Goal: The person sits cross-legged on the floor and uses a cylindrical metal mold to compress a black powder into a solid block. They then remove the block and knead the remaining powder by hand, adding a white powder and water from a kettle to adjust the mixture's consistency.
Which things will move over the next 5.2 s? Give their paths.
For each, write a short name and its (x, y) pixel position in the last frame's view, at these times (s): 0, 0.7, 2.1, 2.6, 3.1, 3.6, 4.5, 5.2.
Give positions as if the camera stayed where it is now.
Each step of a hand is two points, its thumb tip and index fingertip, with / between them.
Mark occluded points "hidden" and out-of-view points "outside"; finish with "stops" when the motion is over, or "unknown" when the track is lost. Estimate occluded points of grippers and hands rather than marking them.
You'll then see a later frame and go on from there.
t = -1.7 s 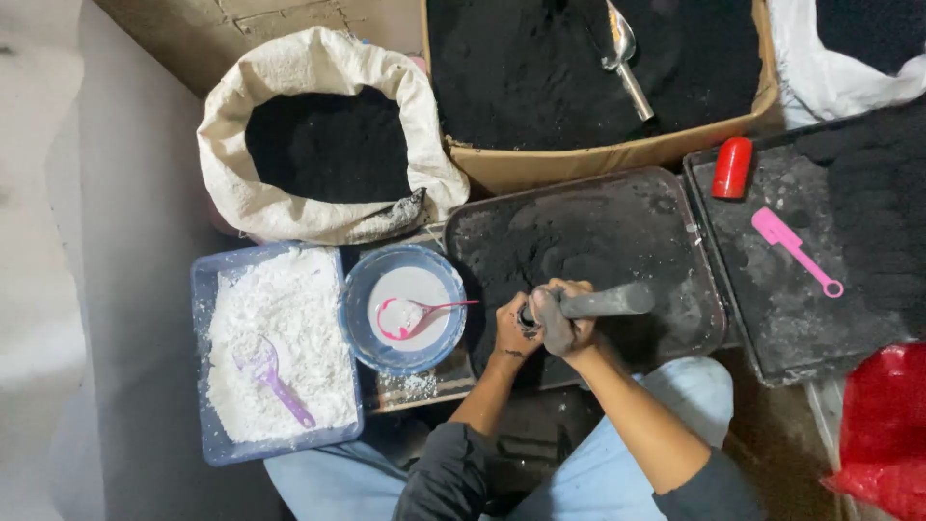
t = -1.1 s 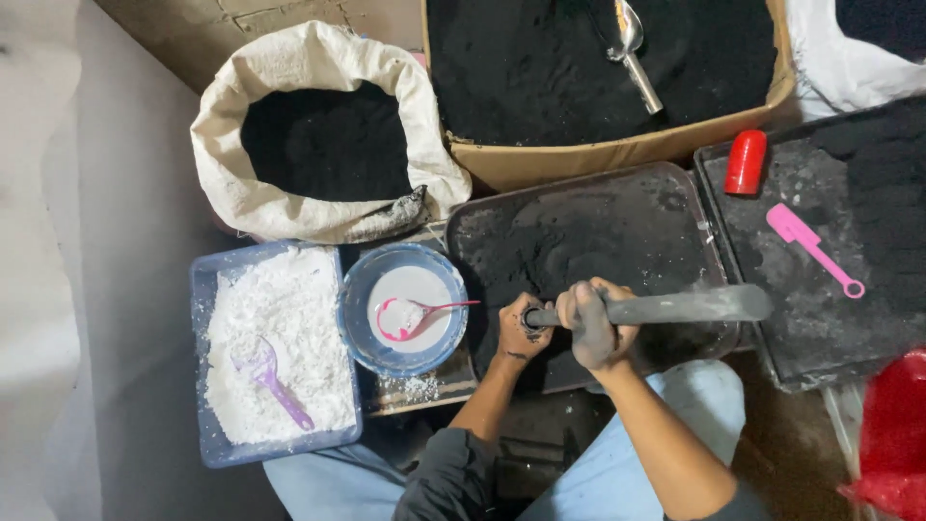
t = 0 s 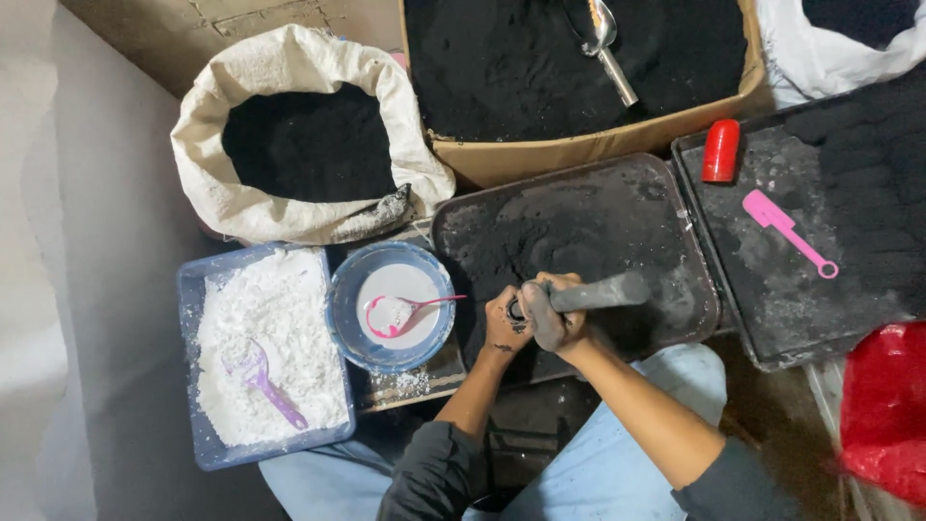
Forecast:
cylindrical metal mold: (517, 310) (516, 310) hidden (516, 309) (518, 307) (516, 314) (548, 323) (577, 315)
long dark gray tamping rod: (582, 297) (569, 297) (558, 313) (602, 354) (608, 315) (625, 367) (597, 455) (609, 456)
left hand: (529, 306)/(522, 308) (531, 309)/(521, 307) (533, 308)/(517, 313) (533, 295)/(526, 305) (534, 296)/(527, 304) (502, 324)/(519, 324) (570, 321)/(564, 334) (596, 319)/(591, 324)
right hand: (521, 283)/(535, 321) (520, 283)/(543, 320) (497, 325)/(532, 331) (560, 325)/(568, 366) (560, 291)/(574, 334) (613, 392)/(598, 353) (622, 520)/(604, 513) (623, 518)/(615, 491)

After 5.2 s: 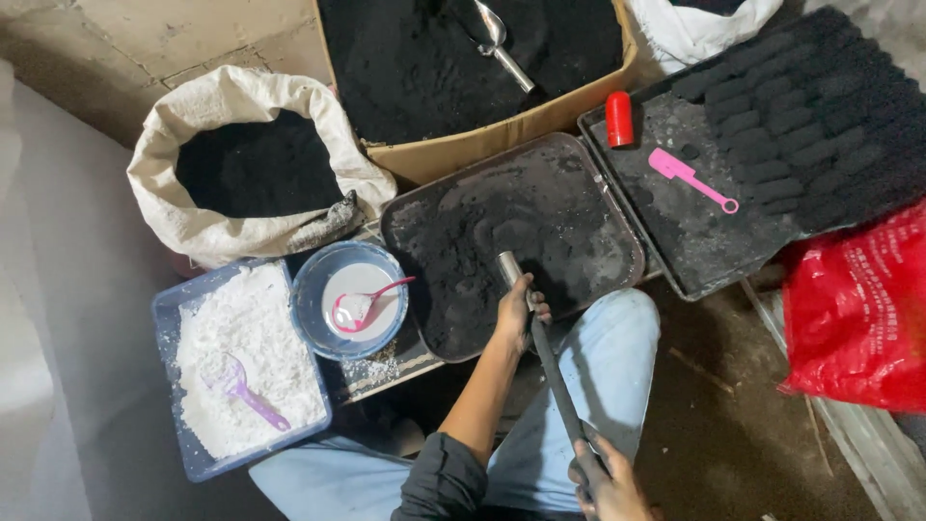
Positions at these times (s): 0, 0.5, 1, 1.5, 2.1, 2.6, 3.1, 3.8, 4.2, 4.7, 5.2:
long dark gray tamping rod: (560, 394) (561, 391) (558, 389) (560, 384) (560, 384) (557, 383) (553, 380) (552, 379) (562, 371) (558, 376) (543, 377)
left hand: (531, 276)/(529, 283) (532, 282)/(533, 280) (528, 282)/(528, 282) (516, 261)/(522, 278) (530, 267)/(532, 282) (529, 275)/(530, 277) (524, 277)/(525, 278) (524, 278)/(524, 279) (543, 276)/(544, 280) (530, 275)/(537, 292) (517, 277)/(519, 294)
right hand: (577, 443)/(571, 425) (578, 440)/(572, 424) (573, 439)/(564, 423) (582, 441)/(572, 425) (575, 432)/(566, 418) (571, 430)/(561, 417) (567, 423)/(558, 419) (562, 423)/(554, 424) (567, 405)/(561, 408) (570, 418)/(560, 411) (552, 405)/(542, 401)

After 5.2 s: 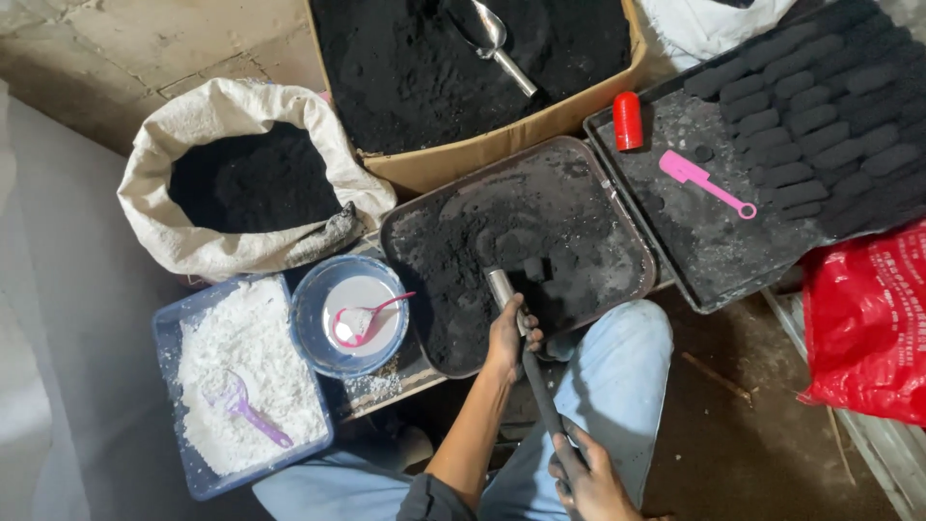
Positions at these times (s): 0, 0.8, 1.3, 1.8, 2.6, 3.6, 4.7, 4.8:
cylindrical metal mold: (502, 292) (460, 268) (443, 254) (507, 206) (568, 202) stops
long dark gray tamping rod: (547, 405) (535, 381) (622, 265) (627, 215) (634, 207) (651, 232) stops
left hand: (520, 294)/(523, 311) (471, 260)/(484, 277) (445, 246)/(444, 255) (522, 220)/(501, 217) (517, 266)/(511, 245) (478, 284)/(465, 288) (458, 294)/(451, 280) (459, 296)/(453, 280)
right hand: (557, 431)/(547, 425) (566, 430)/(558, 412) (651, 310)/(668, 305) (643, 257)/(656, 255) (663, 244)/(673, 243) (508, 244)/(512, 264) (462, 280)/(469, 274) (458, 275)/(471, 282)

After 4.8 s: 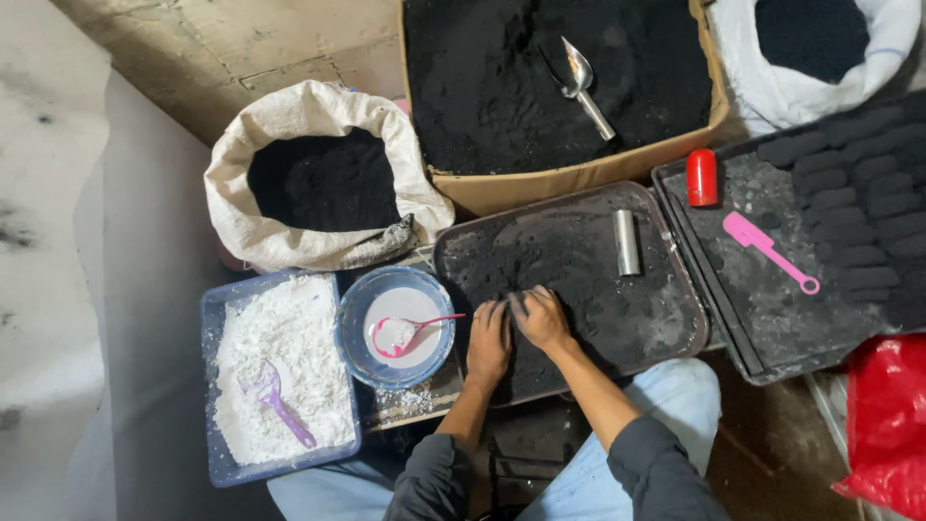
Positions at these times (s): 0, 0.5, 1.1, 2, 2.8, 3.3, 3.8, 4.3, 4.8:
left hand: (507, 319)/(504, 302) (504, 320)/(490, 295) (508, 320)/(483, 289) (507, 320)/(483, 293) (506, 312)/(499, 300) (504, 311)/(498, 301) (501, 311)/(496, 293) stops
right hand: (509, 298)/(520, 307) (517, 278)/(524, 255) (541, 309)/(555, 270) (492, 277)/(494, 247) (509, 295)/(522, 302) (544, 283)/(553, 275) (503, 297)/(499, 279) (507, 289)/(522, 301) (568, 256)/(569, 259)

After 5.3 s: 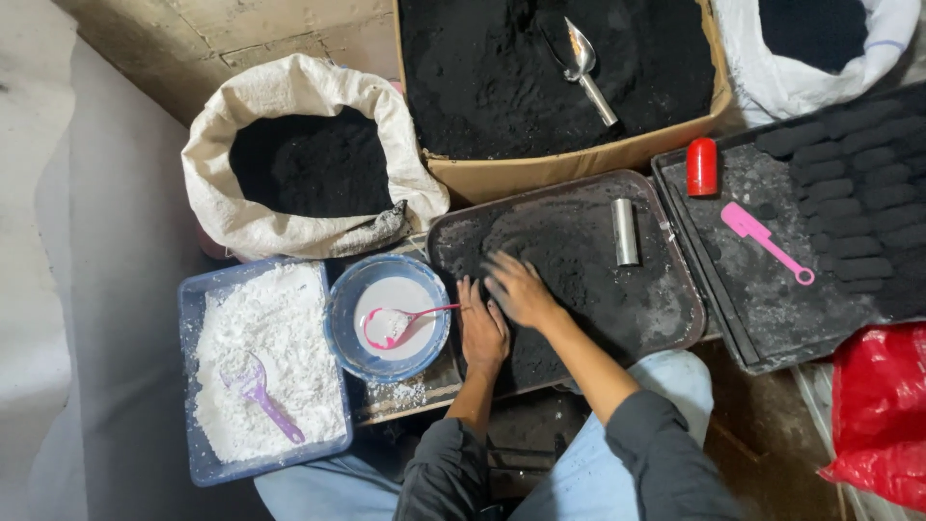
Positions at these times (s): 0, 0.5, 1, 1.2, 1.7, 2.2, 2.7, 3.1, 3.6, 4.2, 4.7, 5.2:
left hand: (488, 303)/(477, 282) (492, 301)/(488, 282) (497, 291)/(483, 269) (515, 277)/(508, 254) (486, 310)/(468, 292) (498, 280)/(492, 259) (500, 273)/(501, 259) (508, 271)/(522, 259) (504, 267)/(510, 250) (511, 263)/(516, 246) (496, 300)/(487, 287) (511, 335)/(509, 311)
right hand: (487, 282)/(482, 267) (499, 290)/(510, 289) (557, 263)/(556, 247) (527, 279)/(523, 262) (498, 240)/(499, 219) (542, 283)/(547, 251) (537, 275)/(542, 251) (523, 267)/(519, 270) (556, 256)/(545, 255) (537, 260)/(528, 259) (501, 300)/(501, 268) (514, 251)/(524, 256)

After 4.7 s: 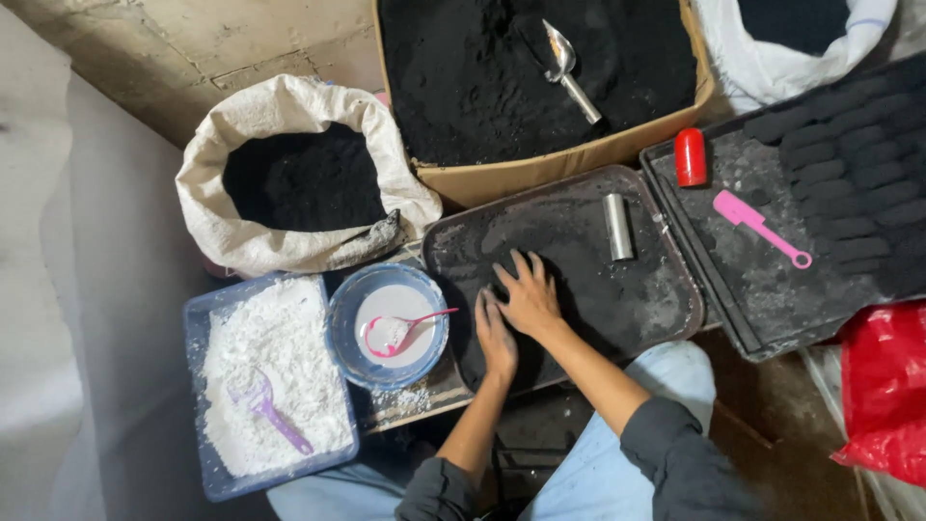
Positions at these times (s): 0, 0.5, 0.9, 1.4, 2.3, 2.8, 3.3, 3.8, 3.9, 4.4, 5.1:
left hand: (492, 302)/(483, 289) (508, 336)/(505, 312) (512, 346)/(507, 320) (513, 363)/(511, 337) (495, 346)/(493, 330) (494, 346)/(493, 336) (493, 348)/(494, 338) (492, 350)/(492, 340) (492, 349)/(492, 341) (492, 349)/(491, 341) (437, 381)/(441, 371)
right hand: (497, 302)/(496, 270) (508, 252)/(518, 257) (538, 262)/(539, 254) (494, 307)/(503, 299) (517, 312)/(521, 287) (520, 320)/(518, 304) (523, 315)/(519, 297) (530, 315)/(529, 292) (529, 316)/(527, 297) (534, 271)/(537, 269) (412, 321)/(421, 321)

